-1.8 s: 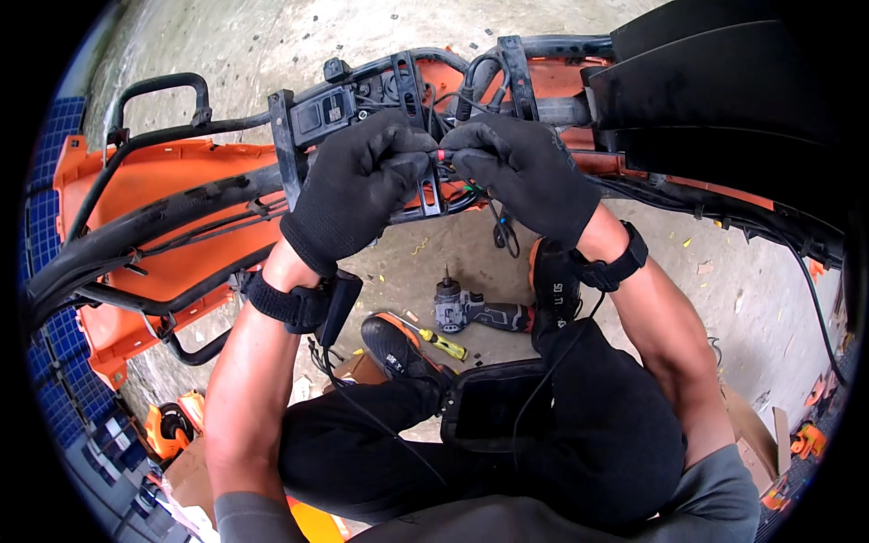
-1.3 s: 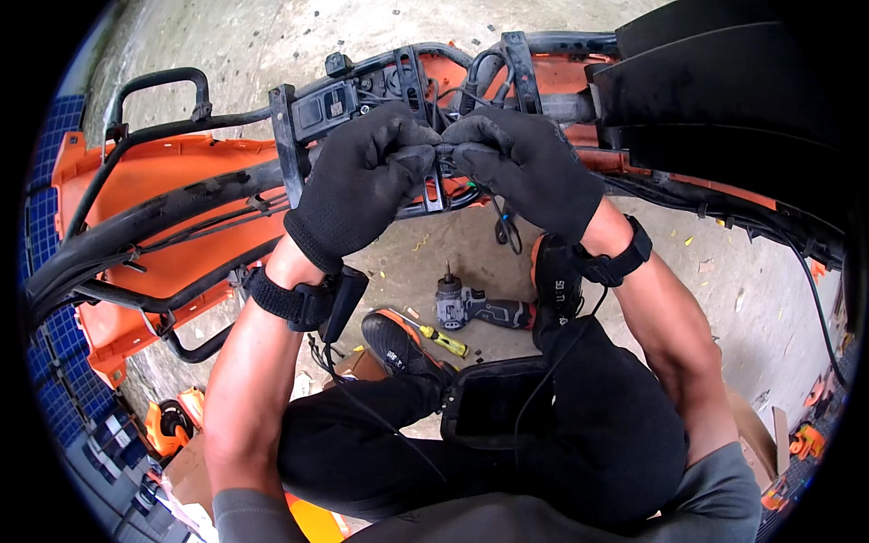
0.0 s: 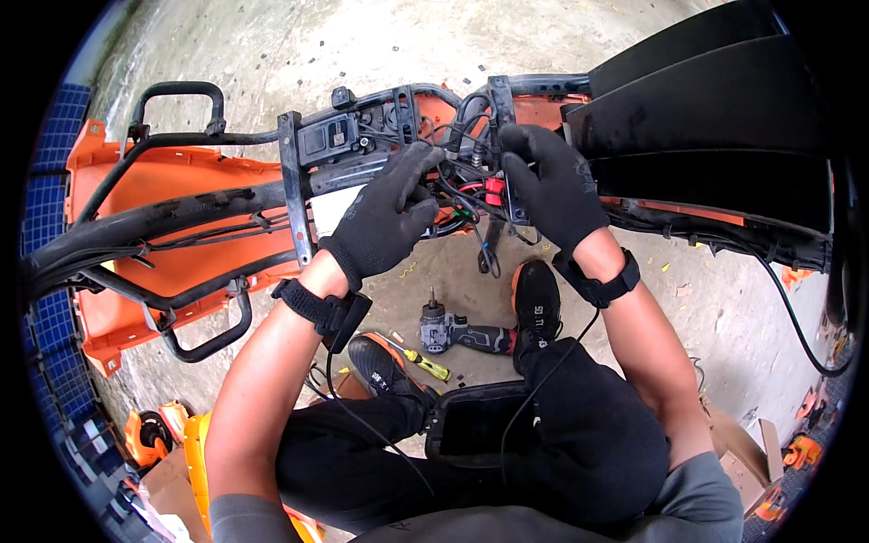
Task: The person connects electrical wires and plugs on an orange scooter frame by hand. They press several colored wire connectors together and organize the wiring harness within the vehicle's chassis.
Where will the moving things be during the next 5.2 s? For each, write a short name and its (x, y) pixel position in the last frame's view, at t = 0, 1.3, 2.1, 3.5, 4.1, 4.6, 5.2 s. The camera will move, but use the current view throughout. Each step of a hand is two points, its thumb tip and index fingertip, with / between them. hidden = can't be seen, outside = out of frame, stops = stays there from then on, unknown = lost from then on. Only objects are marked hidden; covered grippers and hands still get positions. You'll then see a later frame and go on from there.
left hand: (427, 207)/(440, 164) (445, 149)/(455, 139) (428, 191)/(449, 162) (440, 236)/(456, 213) (441, 213)/(449, 198) (441, 213)/(449, 198) (446, 219)/(455, 201)
right hand: (511, 158)/(507, 137) (458, 191)/(452, 170) (472, 143)/(450, 140) (476, 143)/(466, 138) (489, 160)/(494, 142) (502, 183)/(510, 171) (491, 198)/(492, 188)

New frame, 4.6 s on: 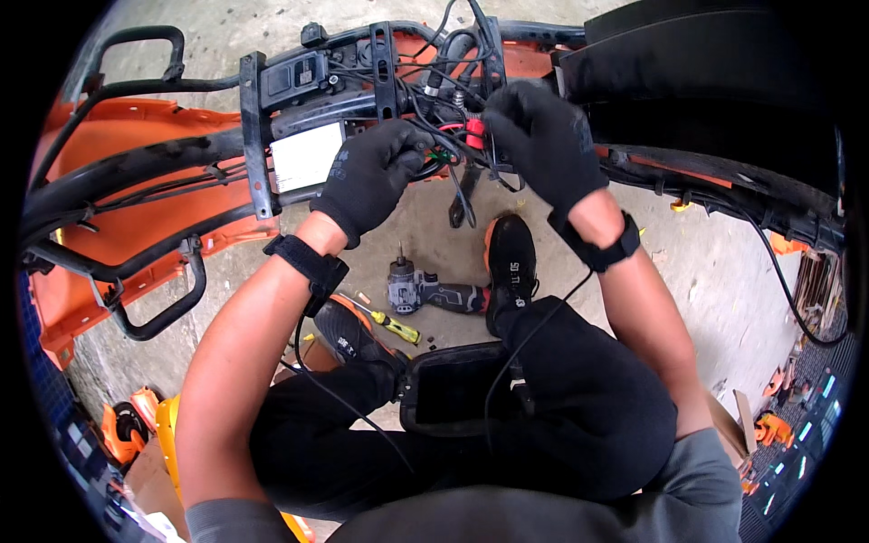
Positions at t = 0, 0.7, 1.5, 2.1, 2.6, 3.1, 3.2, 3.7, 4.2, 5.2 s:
black cable with blue connector: hidden hidden (463, 133) (501, 127) (497, 135) hidden hidden hidden hidden hidden
left hand: (418, 157)/(427, 141) (424, 162)/(434, 144) (425, 155)/(429, 139) (424, 162)/(430, 144) (426, 160)/(432, 145) (419, 159)/(426, 140) (413, 159)/(416, 138) (462, 225)/(463, 205) (457, 229)/(454, 213) (450, 256)/(446, 246)
right hand: (488, 125)/(497, 113) (474, 141)/(476, 131) (471, 118)/(455, 112) (486, 109)/(472, 104) (487, 108)/(471, 115) (473, 119)/(462, 118) (472, 123)/(462, 123) (452, 148)/(454, 132) (646, 235)/(647, 222) (675, 254)/(635, 244)

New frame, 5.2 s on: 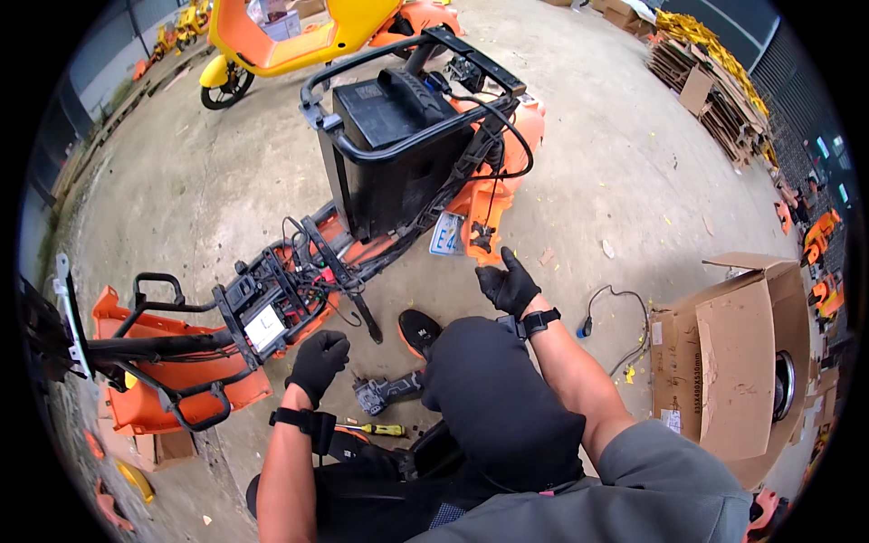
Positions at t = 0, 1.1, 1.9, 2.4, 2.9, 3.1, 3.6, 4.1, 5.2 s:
black cable with blue connector: hidden hidden hidden hidden hidden hidden hidden (374, 309) (355, 288)
orange plastic rear fender: (483, 224) (549, 106) (515, 79) (519, 81) (515, 107) (515, 107) hidden hidden hidden
left hand: (344, 343)/(345, 342) (361, 339)/(361, 338) (373, 337)/(374, 337) (360, 342)/(361, 340) (353, 336)/(354, 340) (347, 336)/(346, 342) (346, 348)/(344, 351) (364, 325)/(370, 323) (322, 297)/(324, 290)
right hand: (505, 246)/(475, 267) (570, 104)/(576, 105) (527, 88)/(527, 84) (542, 88)/(547, 98) (559, 112)/(560, 121) (539, 152)/(536, 155) (418, 292)/(418, 291) (383, 327)/(391, 329) (360, 299)/(351, 302)

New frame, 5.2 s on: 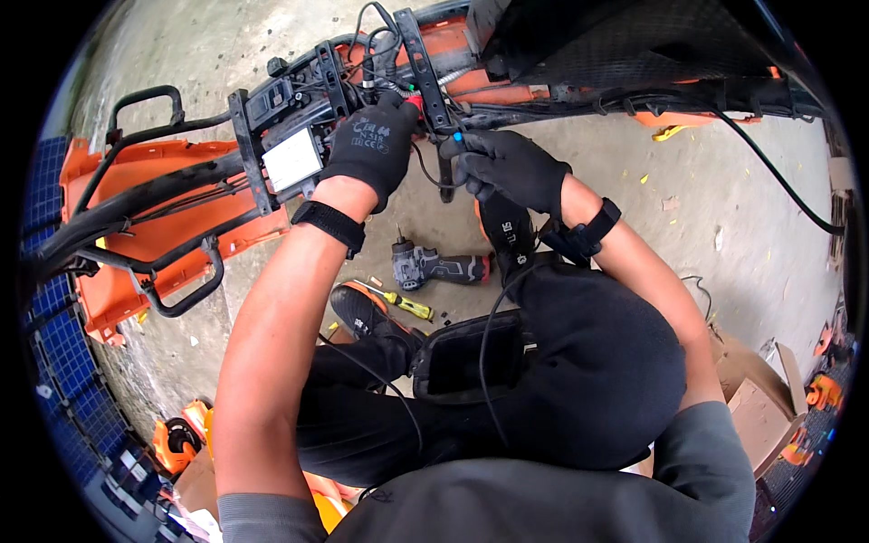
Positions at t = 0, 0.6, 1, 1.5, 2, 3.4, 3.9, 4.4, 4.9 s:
black cable with blue connector: hidden (383, 122) (392, 133) (393, 134) (395, 123) (405, 130) (407, 133) (405, 130) (404, 121)
black cable with blue connector: (458, 137) (436, 137) (417, 145) (419, 148) (405, 127) (413, 131) (411, 133) (409, 129) (410, 121)
left hand: (400, 132)/(406, 122) (374, 131)/(384, 111) (384, 144)/(395, 123) (388, 144)/(396, 125) (391, 132)/(398, 116) (397, 133)/(407, 119) (396, 136)/(404, 126) (385, 139)/(401, 128) (396, 129)/(396, 125)
right hand: (461, 159)/(443, 154) (446, 157)/(429, 151) (428, 162)/(413, 145) (429, 165)/(412, 148) (424, 141)/(423, 127) (431, 142)/(426, 130) (423, 140)/(425, 130) (419, 135)/(424, 122) (422, 129)/(421, 120)

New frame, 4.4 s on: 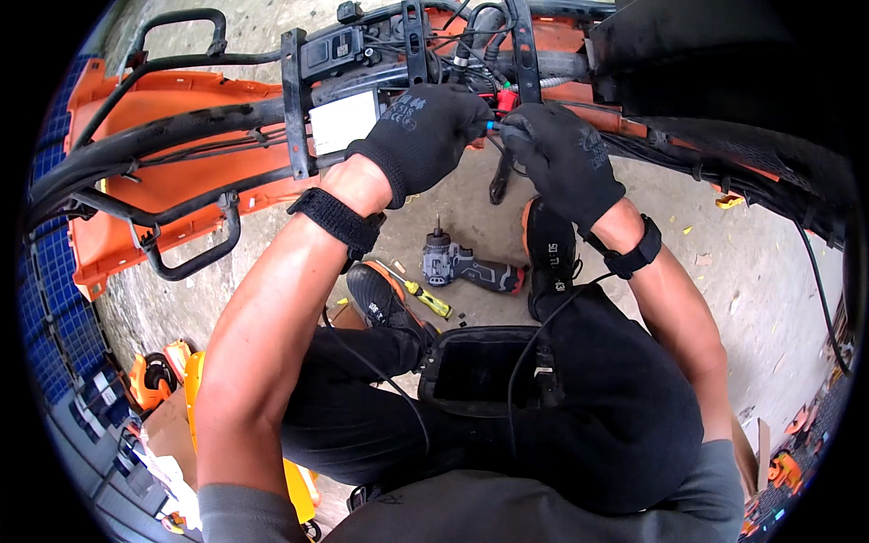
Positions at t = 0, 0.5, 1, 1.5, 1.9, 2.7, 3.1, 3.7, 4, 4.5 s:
black cable with blue connector: (487, 125) (490, 116) (486, 130) (483, 127) (471, 124) (480, 116) (481, 110) (487, 114) (489, 114) (520, 72)
black cable with blue connector: (494, 126) (497, 117) (492, 129) (490, 127) (479, 129) (487, 121) (487, 115) (492, 118) (496, 119) (536, 81)
left hand: (462, 129)/(483, 121) (480, 122)/(478, 117) (452, 138)/(477, 128) (463, 126)/(483, 108) (438, 93)/(458, 113) (458, 96)/(485, 93) (462, 102)/(481, 83) (469, 93)/(489, 95) (478, 100)/(493, 101) (411, 91)/(432, 94)
right hand: (506, 137)/(512, 122) (509, 132)/(508, 119) (510, 138)/(508, 125) (506, 135)/(507, 125) (490, 142)/(495, 131) (496, 132)/(489, 137) (496, 121)/(487, 132) (500, 131)/(497, 130) (499, 131)/(505, 130) (552, 100)/(540, 92)

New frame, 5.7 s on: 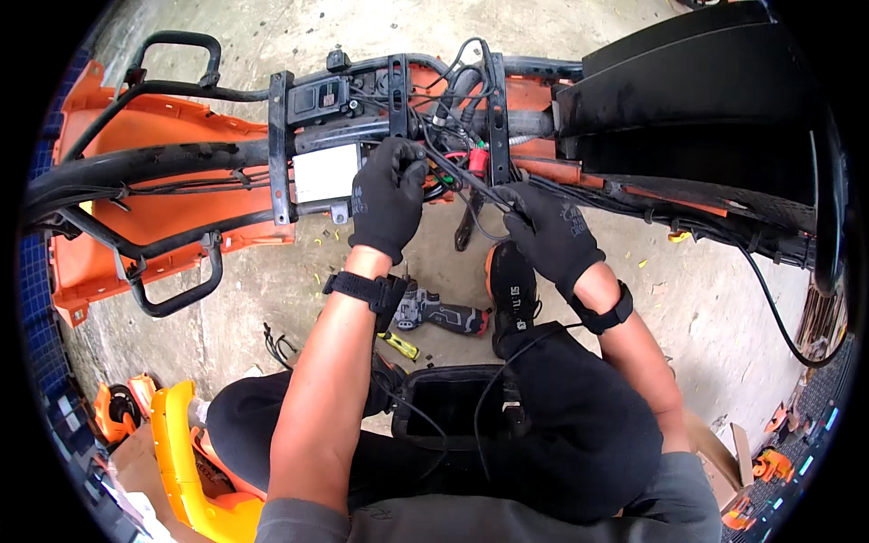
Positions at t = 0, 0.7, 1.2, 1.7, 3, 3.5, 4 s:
black cable with blue connector: (486, 193) (491, 96) hidden hidden hidden hidden hidden
black cable with blue connector: (502, 204) (512, 99) hidden hidden hidden hidden hidden
left hand: (419, 167)/(415, 154) (424, 167)/(430, 150) (429, 171)/(445, 146) (435, 178)/(448, 154) (432, 176)/(441, 128) (436, 170)/(448, 138) (432, 169)/(442, 135)
right hand: (513, 218)/(504, 192) (548, 137)/(535, 112) (489, 166)/(495, 161) (457, 145)/(481, 147) (470, 118)/(479, 113) (444, 127)/(448, 119) (434, 104)/(439, 94)

